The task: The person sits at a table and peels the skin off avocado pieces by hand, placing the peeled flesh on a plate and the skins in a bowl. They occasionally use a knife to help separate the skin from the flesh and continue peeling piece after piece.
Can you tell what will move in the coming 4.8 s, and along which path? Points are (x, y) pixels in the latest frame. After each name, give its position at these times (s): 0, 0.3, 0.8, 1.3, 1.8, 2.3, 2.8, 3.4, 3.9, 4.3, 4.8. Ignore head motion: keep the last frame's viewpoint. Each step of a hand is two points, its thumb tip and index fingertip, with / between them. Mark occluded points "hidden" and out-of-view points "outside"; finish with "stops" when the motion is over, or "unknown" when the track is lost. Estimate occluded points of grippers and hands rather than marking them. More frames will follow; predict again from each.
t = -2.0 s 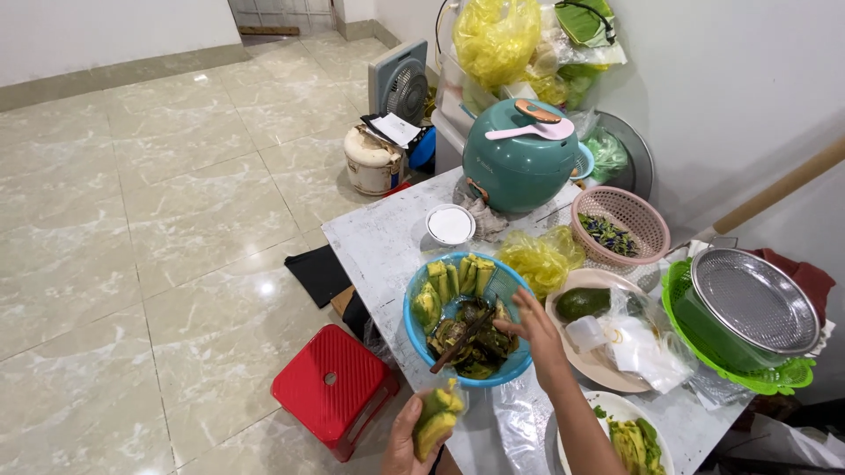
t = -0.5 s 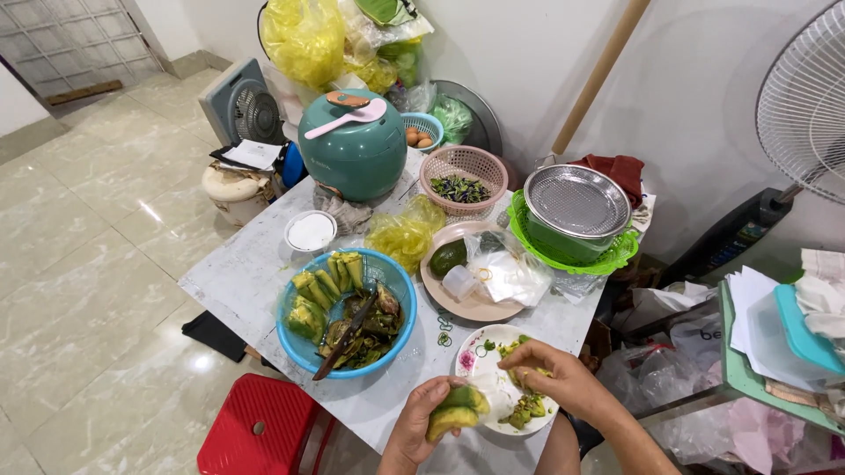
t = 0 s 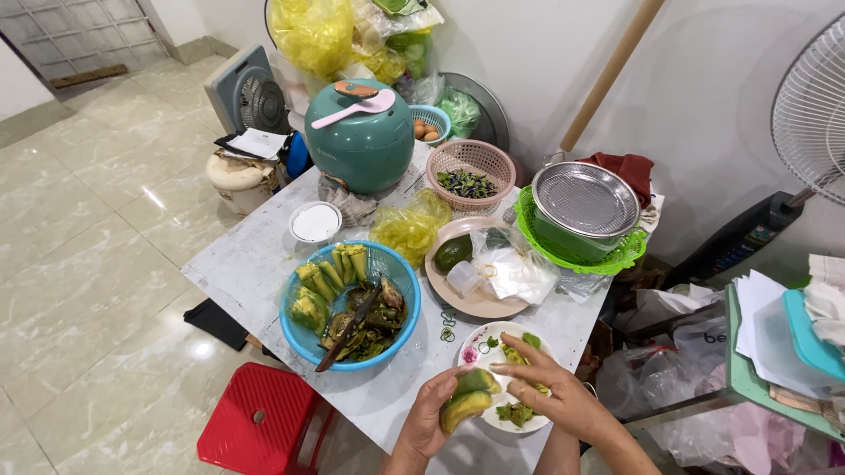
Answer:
clear plastic bag of avocado slices: (469, 397) (471, 400) (480, 384) (472, 382) (428, 393) (429, 392) (430, 392) (428, 394) (420, 398) (416, 401) (410, 404)
curved avocado slice: hidden hidden hidden hidden (504, 369) (504, 369) (504, 369) (499, 379) (500, 382) (492, 397) (492, 397)
left hand: (451, 377)/(473, 370) (452, 370)/(482, 362) (463, 378)/(476, 362) (462, 372)/(473, 358) (412, 383)/(422, 371) (413, 381)/(425, 369) (414, 381)/(424, 369) (412, 381)/(423, 371) (403, 386)/(415, 375) (399, 389)/(411, 376) (392, 390)/(405, 378)
right hand: (515, 387)/(495, 369) (514, 390)/(495, 376) (518, 383)/(498, 364) (511, 382)/(489, 366) (544, 376)/(535, 366) (548, 377)/(538, 368) (533, 385)/(523, 369) (524, 380)/(517, 367) (523, 378)/(511, 377) (532, 370)/(528, 359) (515, 377)/(515, 370)

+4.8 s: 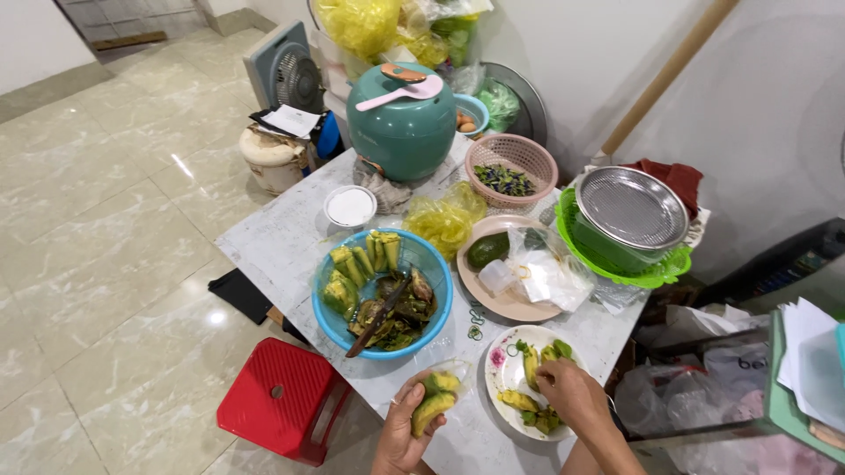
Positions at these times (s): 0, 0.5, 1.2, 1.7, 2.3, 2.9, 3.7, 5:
clear plastic bag of avocado slices: (434, 398) (445, 393) (443, 369) stops
wooden-handled knife: (379, 317) (379, 317) (379, 317) (383, 301) (499, 390) (506, 389) (495, 386) (502, 383)
green avocado slice: hidden hidden (553, 368) (553, 368) (553, 368) (553, 368) (551, 365) (535, 360)
left hand: (416, 383)/(429, 371) (436, 379)/(442, 372) (430, 386)/(428, 365) (361, 334)/(355, 317) (459, 411)/(464, 398) (471, 404)/(473, 392) (452, 402)/(454, 407) (475, 398)/(477, 384)
right hand: (542, 382)/(541, 376) (533, 371)/(532, 364) (571, 405)/(566, 398) (579, 411)/(577, 400) (591, 416)/(588, 402) (588, 417)/(586, 405) (563, 392)/(561, 371) (582, 415)/(577, 397)

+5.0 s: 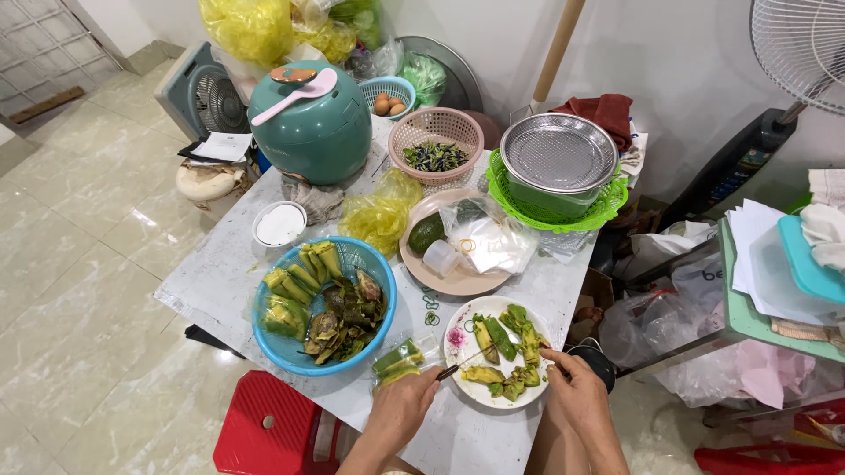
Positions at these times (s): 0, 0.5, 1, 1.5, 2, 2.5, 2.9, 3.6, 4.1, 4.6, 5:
clear plastic bag of avocado slices: (399, 363) (399, 363) (399, 363) (399, 363) (399, 363) (399, 363) (399, 363) (414, 372) (426, 378) (455, 363) (472, 364)
wooden-handled knife: (461, 363) (468, 365) (463, 367) (457, 373) (403, 345) (361, 314) (356, 326) stops
left hand: (436, 385)/(439, 370) (427, 385)/(428, 405) (421, 395)/(423, 384) (415, 389)/(414, 401) (386, 384)/(388, 361) (350, 356)/(340, 336) (375, 378)/(368, 356) (425, 350)/(418, 343) (415, 344)/(419, 344) (425, 333)/(434, 338) (493, 380)/(472, 334)
right hand: (550, 371)/(544, 355) (550, 370)/(544, 353) (548, 369)/(543, 354) (549, 369)/(544, 352) (555, 369)/(547, 353) (552, 370)/(549, 352) (549, 368)/(545, 350) (531, 368)/(528, 350) (504, 358)/(495, 344) (501, 363)/(460, 346) (532, 356)/(490, 322)

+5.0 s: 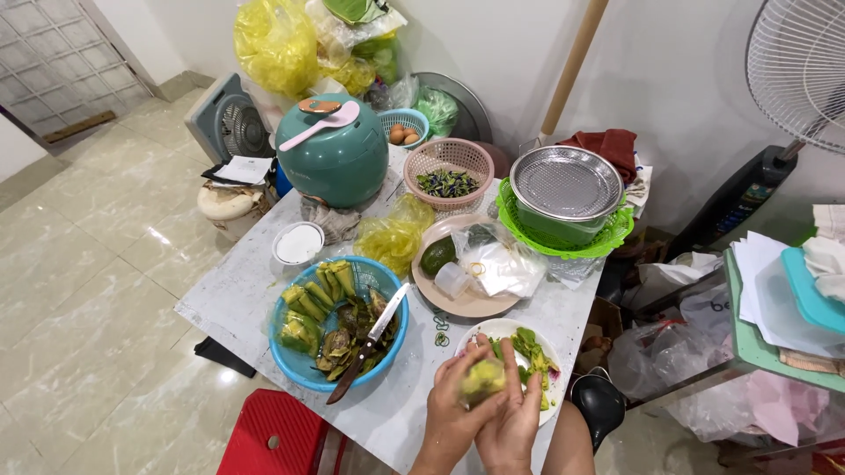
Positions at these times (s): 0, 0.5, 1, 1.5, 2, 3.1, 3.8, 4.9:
clear plastic bag of avocado slices: (483, 379) (464, 412) (477, 440) (476, 458) (480, 460) (484, 421) (513, 428) outside
left hand: (504, 395)/(483, 349) (477, 430)/(478, 409) (484, 462)/(491, 438) (483, 443)/(493, 442) (472, 434)/(496, 446) (452, 397)/(477, 399) (495, 401)/(516, 397) (327, 468)/(350, 446)
right hand: (541, 373)/(500, 340) (542, 366)/(526, 356) (516, 419)/(501, 403) (512, 439)/(503, 420) (520, 407)/(515, 402) (537, 414)/(515, 400) (548, 456)/(528, 404) outside/(342, 449)

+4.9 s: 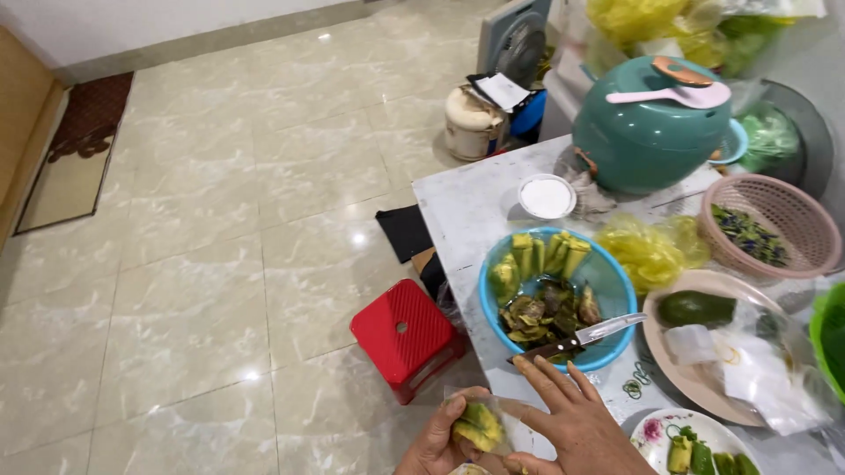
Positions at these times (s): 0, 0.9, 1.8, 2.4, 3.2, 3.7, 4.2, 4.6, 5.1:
clear plastic bag of avocado slices: (481, 424) (474, 447) (428, 461) (428, 462) (434, 462) (436, 463) (433, 459) (432, 456) (443, 461)
short avocado piece: (679, 455) (679, 455) (679, 455) (669, 453) (641, 441) (648, 443) stops
green rubber band: (673, 431) (673, 431) (673, 431) (673, 431) (674, 425) (674, 421) (645, 392) (605, 385) (605, 385)
left hand: (460, 394)/(483, 393) (441, 413)/(471, 421) (393, 430)/(427, 440) (396, 431)/(429, 440) (400, 429)/(433, 438) (402, 431)/(435, 438) (400, 429)/(434, 437) (399, 426)/(433, 434) (411, 425)/(444, 438)
right hand: (508, 457)/(496, 400) (522, 470)/(510, 426) (692, 457)/(688, 437) (689, 461)/(676, 427) (644, 452)/(636, 426) (682, 434)/(674, 425) (672, 401)/(673, 390) (666, 391)/(666, 371) (647, 463)/(646, 421)

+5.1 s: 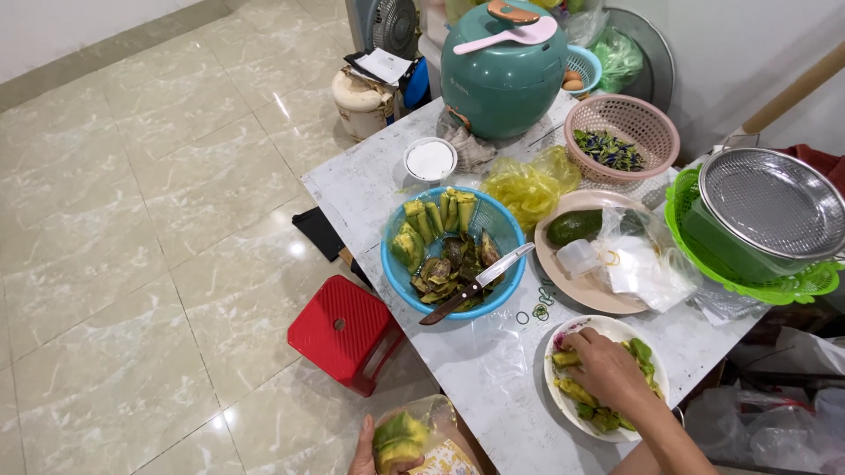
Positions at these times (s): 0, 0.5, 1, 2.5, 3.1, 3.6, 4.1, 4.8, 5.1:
clear plastic bag of avocado slices: (405, 437) (408, 434) (409, 434) (455, 424) (478, 413) (478, 403) (374, 425) (346, 447) (357, 439)
short avocado piece: (565, 358) (568, 360) (561, 365) (595, 368) (538, 384) (541, 375) (418, 376) (380, 407) (382, 421)
left hand: (365, 415)/(403, 415) (369, 415)/(404, 415) (370, 415)/(408, 415) (414, 395)/(451, 403) (437, 385)/(477, 390) (441, 378)/(477, 378) (322, 419)/(366, 396) (289, 450)/(334, 421) (299, 444)/(345, 415)
right hand: (570, 372)/(562, 337) (569, 371)/(575, 353) (556, 369)/(557, 349) (605, 373)/(600, 361) (553, 393)/(555, 375) (561, 378)/(560, 364) (438, 365)/(434, 346) (387, 398)/(390, 385) (398, 400)/(395, 385)

